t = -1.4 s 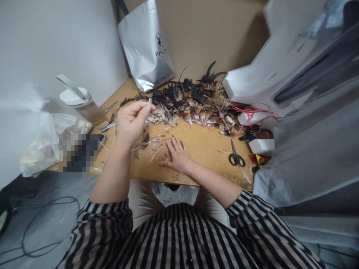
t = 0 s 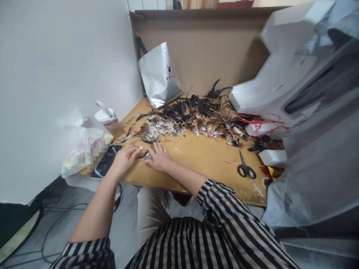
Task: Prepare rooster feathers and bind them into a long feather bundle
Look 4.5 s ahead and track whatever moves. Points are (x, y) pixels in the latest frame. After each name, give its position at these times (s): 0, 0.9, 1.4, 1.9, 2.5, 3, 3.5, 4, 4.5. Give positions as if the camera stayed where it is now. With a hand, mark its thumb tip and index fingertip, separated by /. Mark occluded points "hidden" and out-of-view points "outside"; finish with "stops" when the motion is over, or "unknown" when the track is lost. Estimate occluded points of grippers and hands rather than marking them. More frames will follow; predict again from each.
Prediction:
small white feather bunch: (140, 150) (184, 142) (192, 142) (196, 143) (193, 146) stops
thin white binding string: (125, 146) (185, 147) (196, 149) (199, 141) (199, 138) stops
left hand: (140, 152)/(143, 152) (185, 135)/(186, 136) (195, 138)/(196, 138) (194, 144)/(193, 145) stops
right hand: (145, 160)/(149, 147) (194, 138)/(193, 139) (191, 143)/(190, 144) (196, 139)/(197, 142) (196, 139)/(197, 142) (195, 141)/(196, 143) stops

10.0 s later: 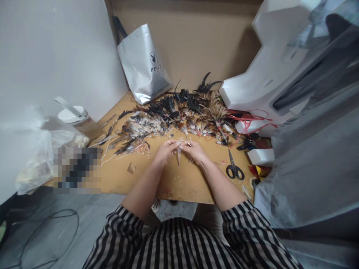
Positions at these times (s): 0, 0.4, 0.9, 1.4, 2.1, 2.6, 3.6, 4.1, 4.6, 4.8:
small white feather bunch: (179, 150) (179, 147) (182, 150) (181, 152) (182, 148) (182, 149) (184, 147) (180, 143) stops
left hand: (180, 143)/(178, 143) (178, 142)/(175, 142) (173, 138)/(171, 136) (170, 136)/(169, 136) (183, 146)/(181, 146) (181, 146)/(180, 147) (184, 149)/(183, 151) (182, 144)/(180, 146) stops
right hand: (180, 146)/(181, 147) (180, 145)/(181, 146) (180, 146)/(182, 148) (179, 148)/(182, 150) (182, 145)/(185, 147) (185, 143)/(188, 143) (183, 142)/(187, 146) (182, 143)/(184, 147) stops

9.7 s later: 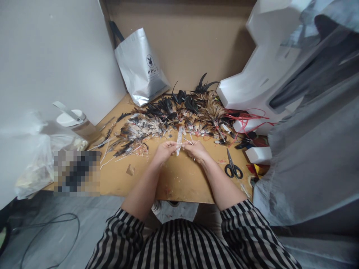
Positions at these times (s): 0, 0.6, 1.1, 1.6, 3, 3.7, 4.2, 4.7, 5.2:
small white feather bunch: (179, 141) (177, 140) (177, 139) (176, 139) (184, 145) stops
thin white binding string: (188, 140) (186, 140) (186, 140) (185, 141) (187, 154) (184, 156) stops
left hand: (180, 146)/(177, 146) (179, 144)/(176, 145) (179, 144)/(176, 145) (178, 144)/(176, 144) (187, 149)/(185, 149) (186, 151)/(185, 153) (186, 151)/(186, 152) (186, 153)/(188, 152) (186, 151)/(185, 153)
right hand: (181, 145)/(183, 148) (178, 147)/(179, 149) (178, 149)/(179, 151) (178, 151)/(179, 153) (184, 139)/(179, 139) (183, 144)/(183, 145) (185, 144)/(188, 146) stops

